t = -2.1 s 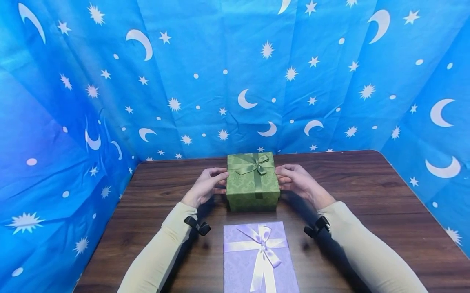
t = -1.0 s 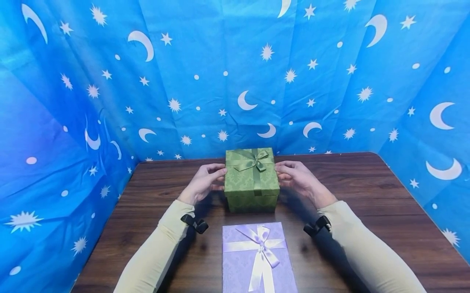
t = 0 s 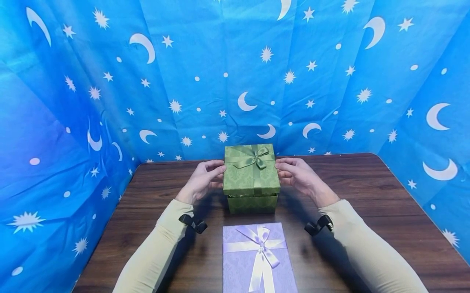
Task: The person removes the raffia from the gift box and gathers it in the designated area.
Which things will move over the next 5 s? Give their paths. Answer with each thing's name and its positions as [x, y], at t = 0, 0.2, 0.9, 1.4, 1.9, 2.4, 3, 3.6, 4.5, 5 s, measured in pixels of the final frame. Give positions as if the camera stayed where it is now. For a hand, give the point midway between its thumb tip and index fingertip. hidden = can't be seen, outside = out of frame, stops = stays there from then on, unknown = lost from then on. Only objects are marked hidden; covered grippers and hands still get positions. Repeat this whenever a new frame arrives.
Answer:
left hand: [229, 165] [229, 165] [228, 161] [228, 161] [226, 162] [225, 166] [225, 169] [228, 175] stops
right hand: [278, 164] [278, 163] [280, 159] [282, 157] [282, 157] [283, 161] [284, 166] [284, 172] stops

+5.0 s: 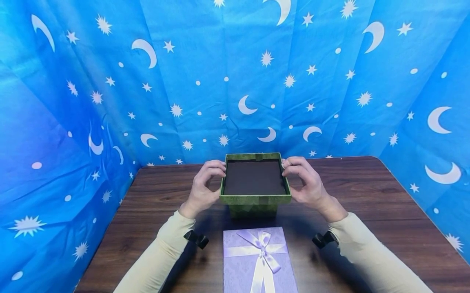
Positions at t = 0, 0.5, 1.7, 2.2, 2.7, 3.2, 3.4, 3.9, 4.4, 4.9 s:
right hand: [285, 178] [290, 169] [285, 168] [284, 171] stops

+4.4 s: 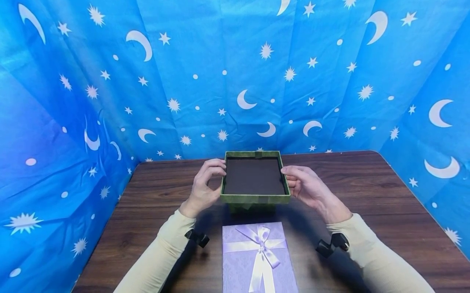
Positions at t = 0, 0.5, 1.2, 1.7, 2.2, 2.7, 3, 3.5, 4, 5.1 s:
green gift box lid with bow: [255, 177] [255, 176] [254, 175] [254, 174] [255, 174] [254, 175] [253, 175] [250, 174] [243, 172] [228, 171]
left hand: [231, 178] [231, 178] [225, 173] [220, 164] [223, 164] [227, 171] [228, 171] [225, 168] [220, 167] [206, 166]
right hand: [284, 172] [285, 170] [285, 169] [284, 168] [284, 168] [283, 168] [283, 169] [280, 169] [272, 166] [258, 165]

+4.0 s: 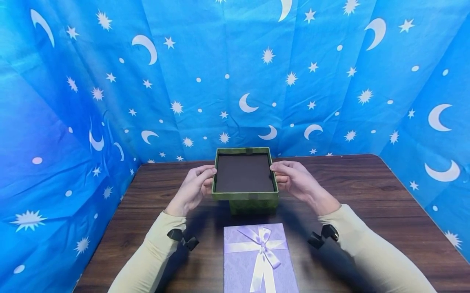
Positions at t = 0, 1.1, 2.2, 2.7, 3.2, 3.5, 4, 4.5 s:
green gift box lid with bow: [245, 173] [230, 172] [214, 171] [206, 172] [199, 173] [195, 173] [192, 173] [189, 177]
left hand: [221, 168] [208, 167] [194, 169] [187, 169] [181, 170] [177, 170] [174, 170] [169, 174]
right hand: [273, 168] [259, 167] [242, 165] [233, 164] [225, 167] [222, 167] [219, 168] [216, 171]

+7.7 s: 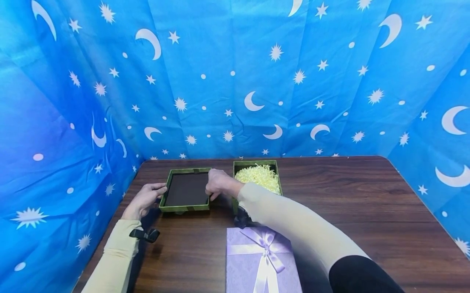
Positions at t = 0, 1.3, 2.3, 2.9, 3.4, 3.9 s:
left hand: [172, 186] [173, 189] [174, 192] [173, 191] [173, 183] [185, 177]
right hand: [215, 189] [216, 191] [213, 193] [212, 186] [211, 176] [218, 170]

